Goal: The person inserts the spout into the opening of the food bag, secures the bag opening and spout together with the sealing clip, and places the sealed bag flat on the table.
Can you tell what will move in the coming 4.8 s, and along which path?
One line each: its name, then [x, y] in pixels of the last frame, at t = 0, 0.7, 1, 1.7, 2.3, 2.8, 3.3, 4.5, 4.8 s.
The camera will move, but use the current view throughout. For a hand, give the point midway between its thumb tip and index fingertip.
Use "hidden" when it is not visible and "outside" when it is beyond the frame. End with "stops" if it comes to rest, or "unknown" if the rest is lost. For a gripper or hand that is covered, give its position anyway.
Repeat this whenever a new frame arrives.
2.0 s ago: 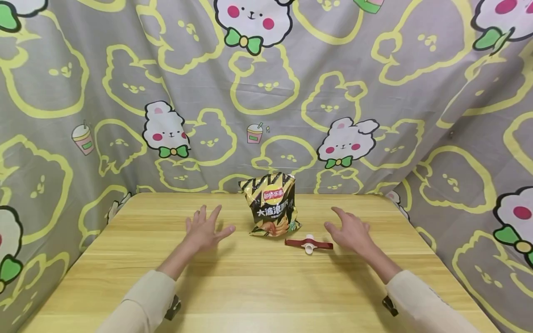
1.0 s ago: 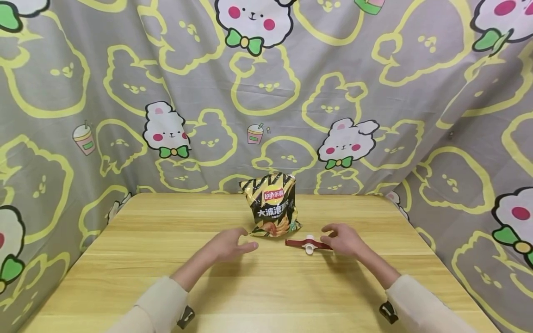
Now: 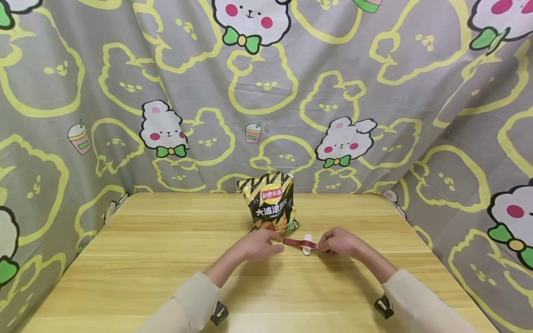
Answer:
right hand: [321, 253] [318, 254] [318, 253] [316, 251] [307, 253] [308, 253] [307, 252] [311, 256] [310, 255]

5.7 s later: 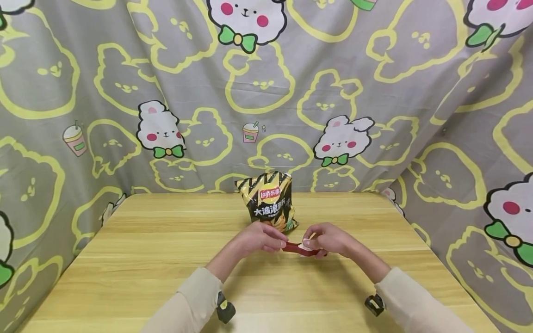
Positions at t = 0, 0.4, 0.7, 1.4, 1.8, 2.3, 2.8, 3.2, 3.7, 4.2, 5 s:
white plastic spout: [306, 246] [306, 246] [305, 247] [305, 240] [307, 238] [308, 237] [304, 233] [305, 231] [308, 213] [302, 181] [295, 183]
left hand: [287, 245] [286, 244] [287, 246] [286, 248] [282, 249] [278, 217] [269, 168] [271, 171] [270, 180] [273, 185] [274, 189]
right hand: [304, 246] [304, 248] [304, 246] [308, 236] [308, 235] [309, 233] [305, 228] [306, 227] [308, 210] [304, 176] [296, 177]

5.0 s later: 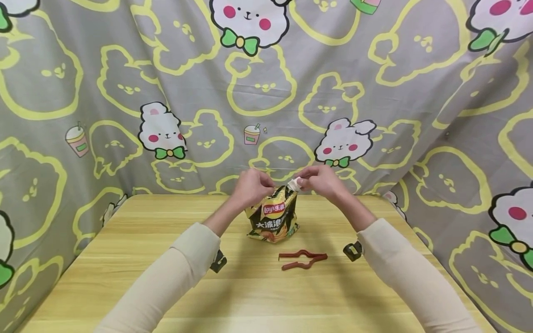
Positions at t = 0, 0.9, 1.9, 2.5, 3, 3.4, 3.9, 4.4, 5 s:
right hand: [297, 180] [293, 185] [293, 184] [305, 189] [316, 216] [315, 243] [317, 260] stops

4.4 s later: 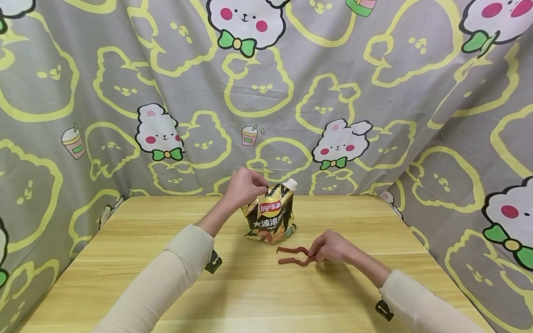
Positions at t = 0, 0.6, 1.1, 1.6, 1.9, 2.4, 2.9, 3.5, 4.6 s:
red sealing clip: [301, 256] [304, 253] [307, 247] [311, 228] [316, 215] [310, 200] [301, 196] [290, 189] [283, 187]
right hand: [316, 263] [317, 261] [323, 256] [327, 240] [332, 228] [326, 214] [316, 206] [308, 201] [298, 193]

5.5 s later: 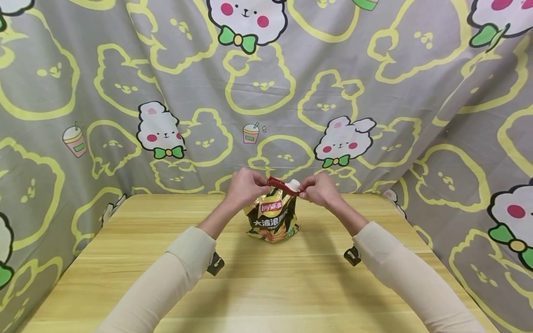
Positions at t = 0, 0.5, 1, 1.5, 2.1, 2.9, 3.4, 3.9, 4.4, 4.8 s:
left hand: [270, 190] [279, 182] [277, 182] [277, 181] [277, 182] [276, 182] [256, 182] [243, 182] [244, 201] [250, 217]
right hand: [301, 194] [301, 195] [296, 196] [288, 195] [288, 195] [287, 195] [299, 199] [297, 203] [293, 207] [291, 212]

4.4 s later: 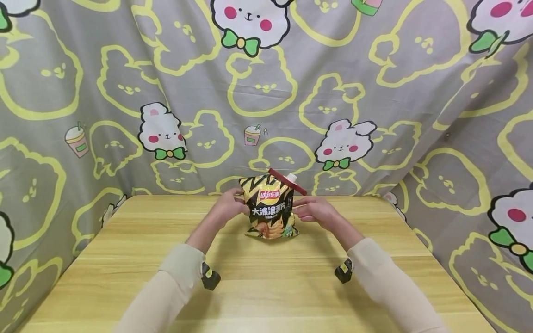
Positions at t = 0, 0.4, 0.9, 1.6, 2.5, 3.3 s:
black and yellow Lay's chip bag: [270, 207] [270, 206] [271, 206] [270, 208] [274, 222] [277, 235]
red sealing clip: [288, 182] [288, 181] [288, 182] [288, 181] [289, 199] [289, 214]
white plastic spout: [291, 178] [291, 177] [292, 177] [291, 176] [292, 194] hidden
left hand: [245, 202] [251, 219] [254, 223] [254, 223] [254, 225] [256, 232]
right hand: [294, 209] [292, 214] [293, 215] [293, 216] [296, 226] [298, 236]

